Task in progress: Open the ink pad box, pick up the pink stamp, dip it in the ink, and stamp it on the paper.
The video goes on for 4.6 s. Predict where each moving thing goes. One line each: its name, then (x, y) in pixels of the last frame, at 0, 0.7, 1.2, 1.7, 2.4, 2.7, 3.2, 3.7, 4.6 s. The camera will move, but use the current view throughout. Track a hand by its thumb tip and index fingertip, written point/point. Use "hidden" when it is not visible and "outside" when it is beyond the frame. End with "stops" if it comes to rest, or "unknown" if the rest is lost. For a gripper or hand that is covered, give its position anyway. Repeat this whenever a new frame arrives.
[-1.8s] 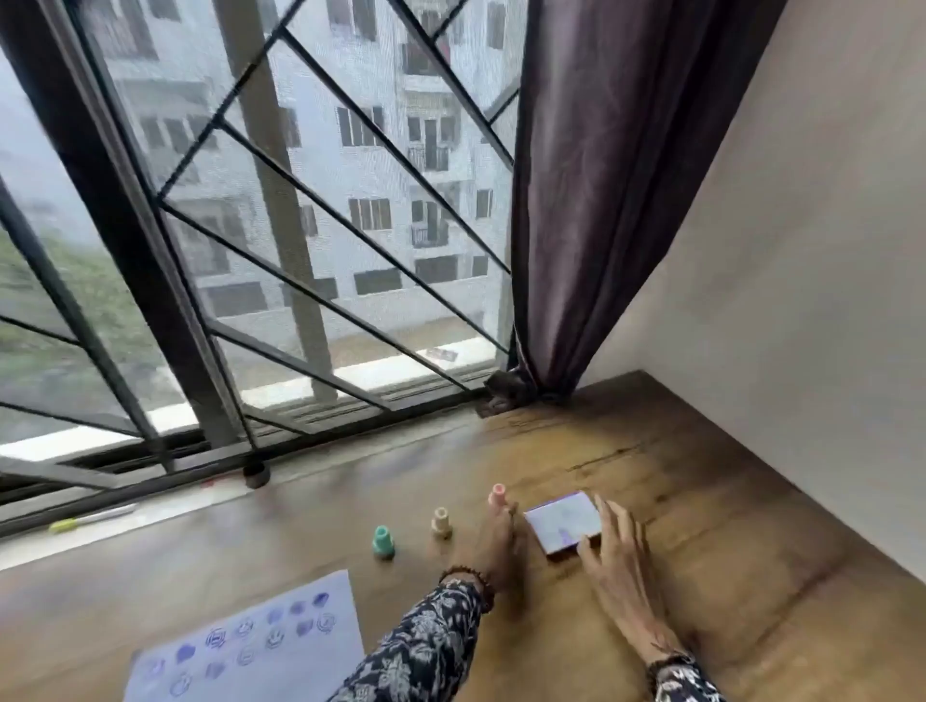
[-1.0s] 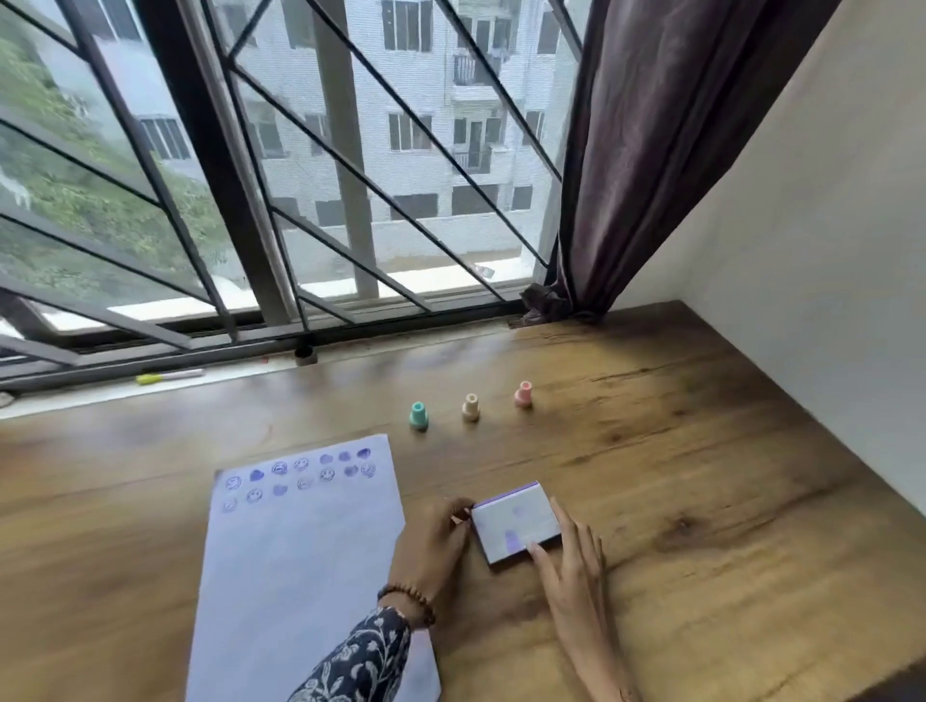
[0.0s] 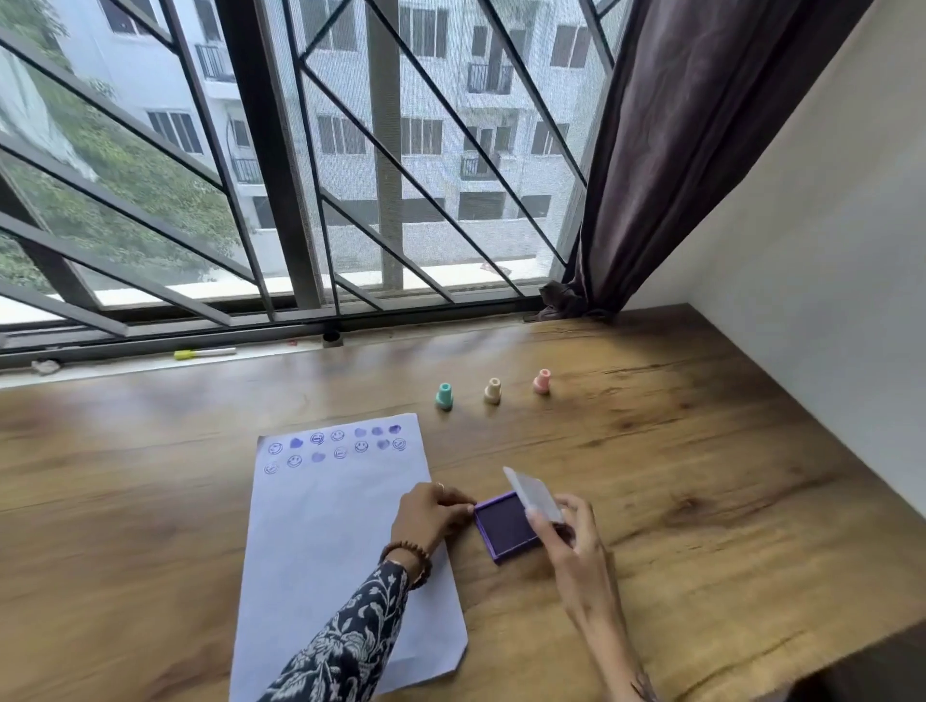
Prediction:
white ink pad lid: (534, 496) (577, 499) (588, 493) stops
pink stamp: (543, 381) (543, 381) (543, 381) (555, 392) (512, 460) (532, 479) (561, 508) (527, 525) (527, 500)
yellow smiley stamp cap: hidden hidden hidden hidden (498, 460) (459, 464) (465, 474) stops
left hand: (471, 510)/(475, 507) (466, 493)/(469, 498) (536, 397)/(537, 401) (539, 405)/(544, 404) (500, 464)/(508, 450) (464, 464)/(471, 441) (495, 523)/(476, 468) (501, 558)/(481, 487) (492, 566)/(460, 479)
right hand: (527, 510)/(543, 499) (620, 495)/(617, 496) (558, 407)/(563, 384) (551, 393)/(554, 387) (523, 456)/(513, 466) (547, 481)/(526, 475) (557, 510)/(556, 500) (521, 533)/(520, 533) (517, 506)/(518, 503)

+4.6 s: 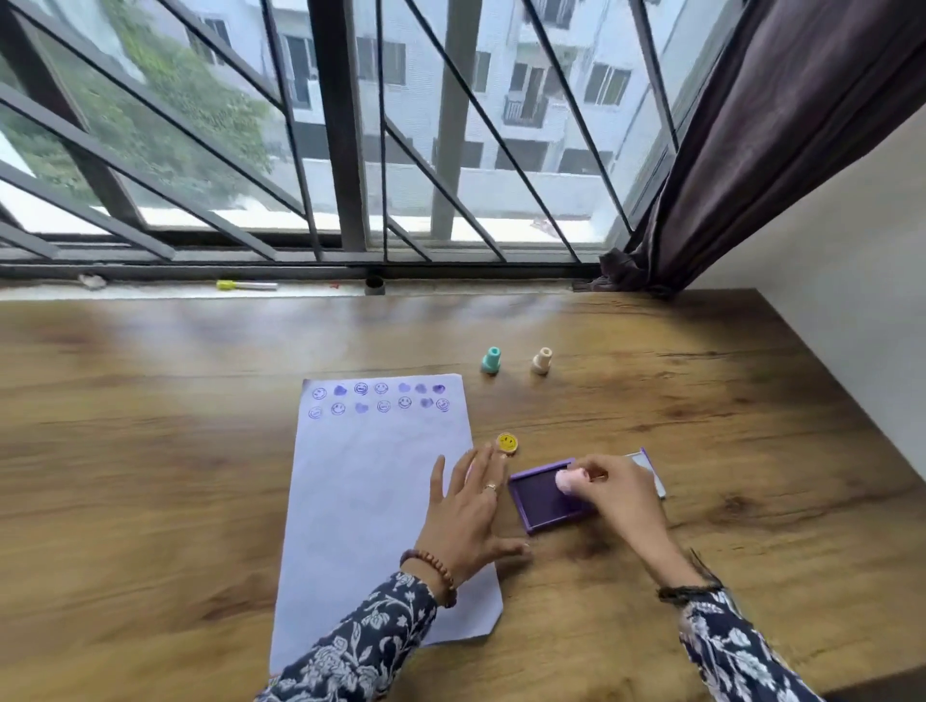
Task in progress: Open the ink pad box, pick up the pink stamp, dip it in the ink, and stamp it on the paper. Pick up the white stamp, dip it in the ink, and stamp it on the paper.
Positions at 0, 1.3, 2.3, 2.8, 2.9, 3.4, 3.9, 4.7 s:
pink stamp: (572, 479) (298, 426) (427, 439) (567, 445) (574, 446) (550, 421) (546, 408) (609, 370)
yellow smiley stamp cap: (506, 443) (506, 443) (506, 443) (503, 443) (506, 440) (528, 421) hidden hidden
left hand: (529, 538)/(503, 448) (300, 446)/(310, 384) (296, 446)/(299, 377) (503, 441)/(506, 427) (508, 442)/(505, 436) (536, 424)/(547, 418) (537, 413)/(545, 401) (620, 369)/(603, 375)
right hand: (561, 484)/(562, 481) (300, 414)/(305, 416) (426, 436)/(421, 434) (570, 444)/(562, 436) (576, 448)/(570, 440) (547, 428)/(552, 413) (556, 391)/(544, 398) (603, 385)/(606, 365)

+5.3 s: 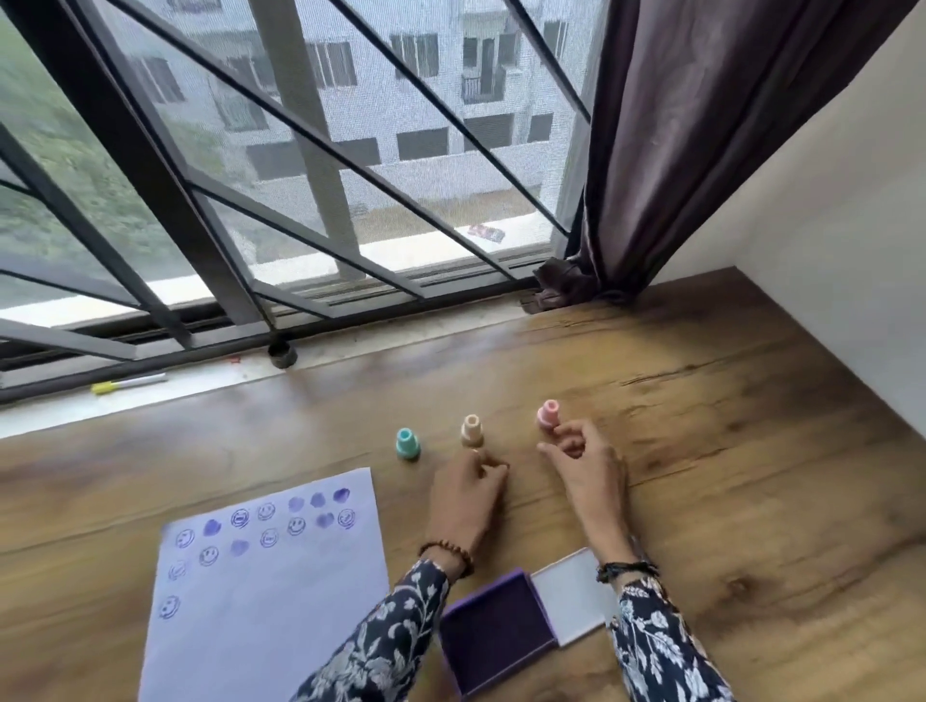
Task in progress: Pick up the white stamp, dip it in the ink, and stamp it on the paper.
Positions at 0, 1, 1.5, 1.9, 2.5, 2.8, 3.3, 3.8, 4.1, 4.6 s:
white stamp: (472, 430) (471, 572) (446, 618) (459, 595) (511, 624) (516, 647) (492, 650) (493, 641) (269, 672) (179, 595)
orange heart stamp cap: hidden hidden (426, 594) (432, 573) (423, 573) stops
left hand: (503, 466)/(508, 474) (447, 569)/(454, 546) (416, 629)/(427, 561) (420, 606)/(424, 546) (422, 589)/(440, 554) (470, 691)/(437, 569) (468, 689)/(447, 589) outside/(393, 582) (171, 660)/(140, 566) (170, 667)/(170, 552)
right hand: (537, 451)/(555, 437) (464, 592)/(461, 584) (433, 642)/(441, 631) (481, 576)/(455, 612) (521, 619)/(506, 613) (506, 648)/(507, 639) (491, 657)/(488, 658) (491, 645)/(499, 658) (253, 685)/(262, 666) (174, 593)/(179, 584)

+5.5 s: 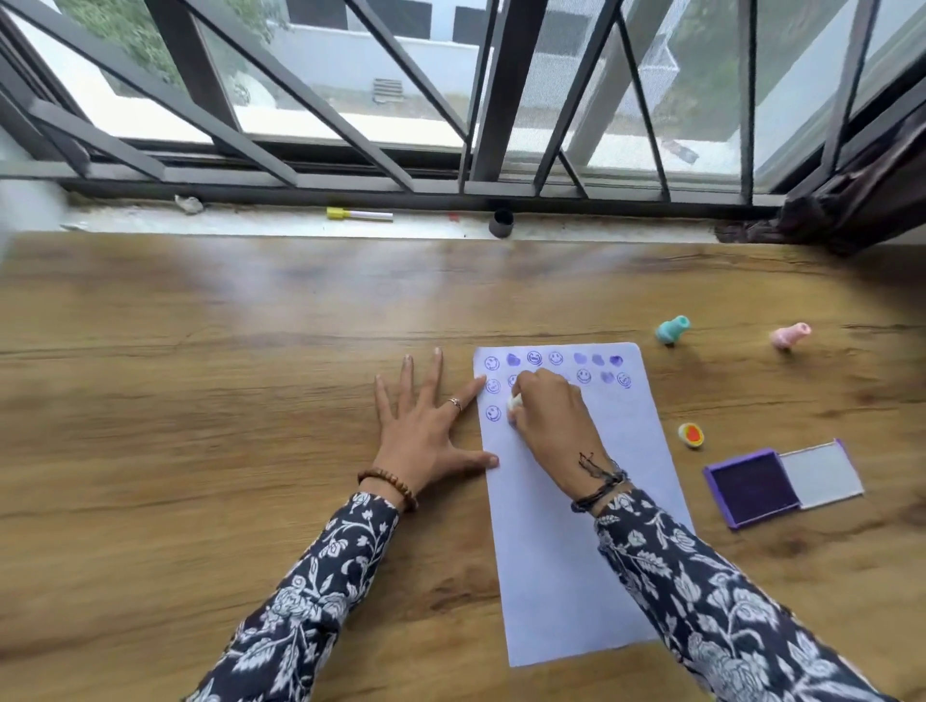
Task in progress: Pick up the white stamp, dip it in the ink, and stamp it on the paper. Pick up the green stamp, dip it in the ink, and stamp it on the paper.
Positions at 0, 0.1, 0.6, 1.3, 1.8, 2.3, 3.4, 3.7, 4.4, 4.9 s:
white stamp: (515, 405) (523, 401) (748, 431) (817, 444) (822, 445) (785, 413) (740, 327) stops
green stamp: (671, 330) (671, 330) (671, 330) (671, 330) (671, 330) (671, 330) (671, 330) (671, 330) (782, 421) (843, 485)
orange heart stamp cap: (692, 434) (692, 434) (692, 434) (760, 438) (796, 440) hidden hidden hidden hidden hidden
green and yellow stamp cap: hidden hidden hidden hidden hidden hidden hidden hidden (737, 413) (685, 435)
left hand: (497, 459)/(482, 370) (495, 459)/(481, 369) (603, 433)/(583, 371) (769, 450)/(769, 431) (806, 446)/(807, 429) (787, 432)/(778, 410) (694, 371)/(704, 380) (664, 346)/(667, 324) (765, 427)/(768, 407) (710, 444)/(718, 422)
right hand: (524, 398)/(521, 397) (521, 399)/(518, 396) (756, 433)/(757, 426) (820, 461)/(832, 446) (833, 458)/(872, 446) (792, 439)/(806, 403) (746, 361)/(753, 349) (694, 352)/(689, 327) (800, 419)/(771, 424) (847, 478)/(860, 480)

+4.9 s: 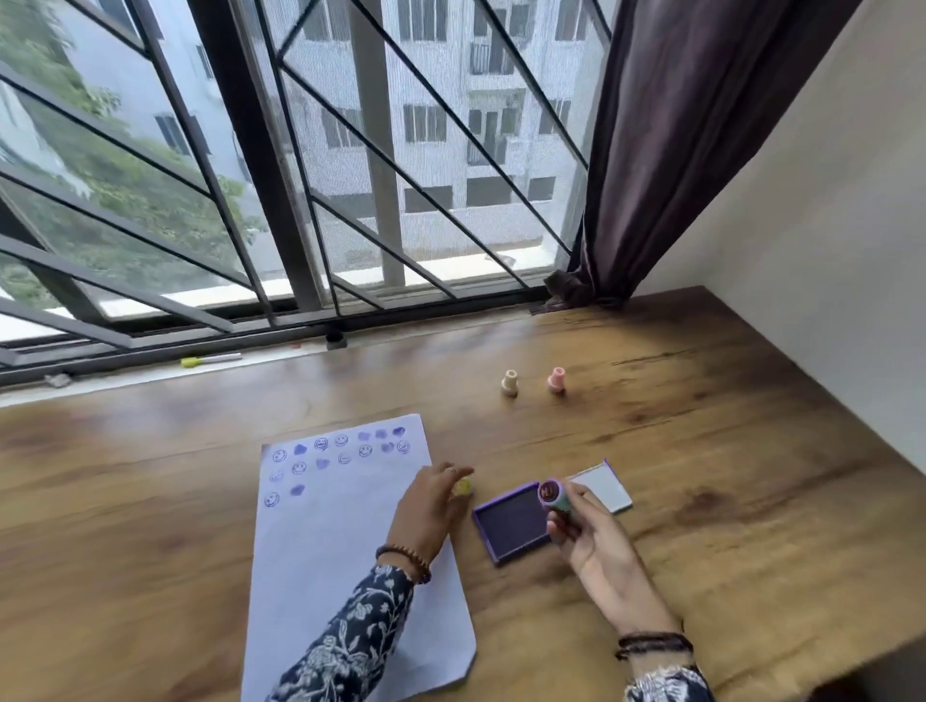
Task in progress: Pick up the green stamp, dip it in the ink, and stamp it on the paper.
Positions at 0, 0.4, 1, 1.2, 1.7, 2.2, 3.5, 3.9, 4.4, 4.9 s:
green stamp: (554, 496) (555, 511) (532, 521) (534, 518) (368, 494) (314, 487) (401, 445) (506, 470) (510, 465) (475, 456)
green and yellow stamp cap: (463, 486) (464, 490) (464, 490) (464, 490) (464, 490) (464, 490) (464, 490) (464, 490) (472, 461) (462, 458)
left hand: (465, 488)/(475, 466) (513, 559)/(490, 485) (513, 552)/(493, 488) (512, 550)/(492, 489) (314, 539)/(294, 480) (280, 554)/(263, 476) (280, 538)/(252, 470) (451, 501)/(458, 463) (473, 468)/(481, 461) (465, 464)/(475, 454)
right hand: (564, 489)/(558, 487) (552, 519)/(548, 504) (535, 512)/(527, 502) (536, 520)/(527, 509) (365, 503)/(366, 493) (313, 490)/(317, 477) (393, 448)/(396, 440) (506, 470)/(504, 462) (505, 478)/(504, 456) (478, 462)/(470, 445)

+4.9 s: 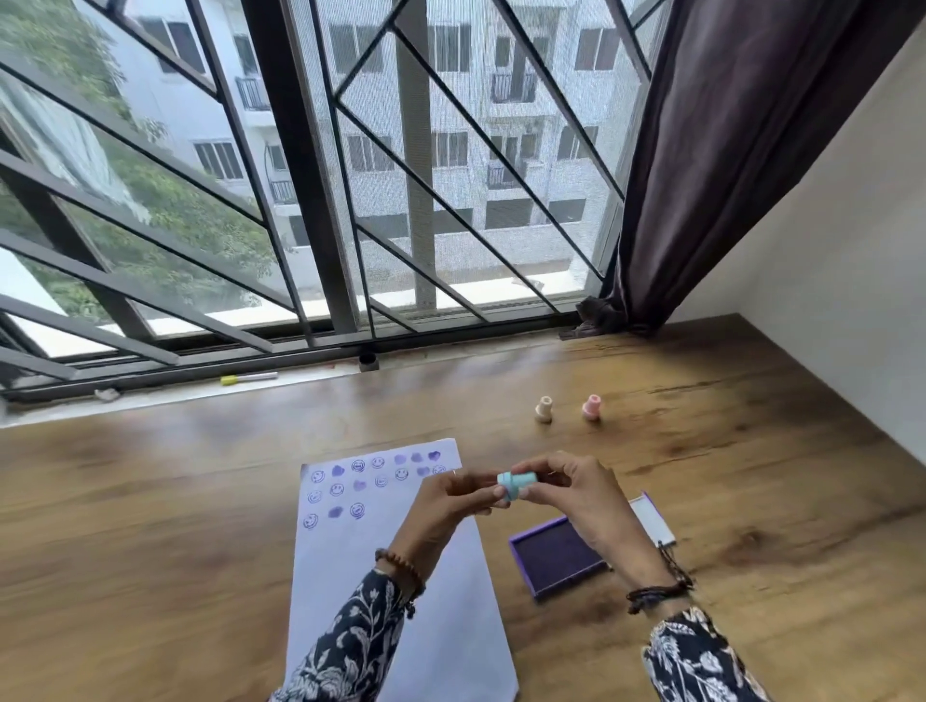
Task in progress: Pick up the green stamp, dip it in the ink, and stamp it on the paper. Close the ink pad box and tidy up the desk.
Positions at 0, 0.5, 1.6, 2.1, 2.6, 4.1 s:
white ink pad lid: (650, 522) (650, 522) (650, 522) (625, 532) (578, 549) (560, 581)
green stamp: (517, 483) (498, 457) (487, 423) stops
left hand: (507, 492)/(517, 482) (494, 477)/(494, 460) (526, 548)/(497, 500) (543, 588)/(518, 523) (532, 593)/(512, 525) (500, 541)/(503, 538)
right hand: (519, 490)/(511, 472) (506, 480)/(503, 464) (607, 519)/(605, 510) (641, 549)/(664, 527) (577, 581)/(570, 567) (534, 620)/(570, 569)

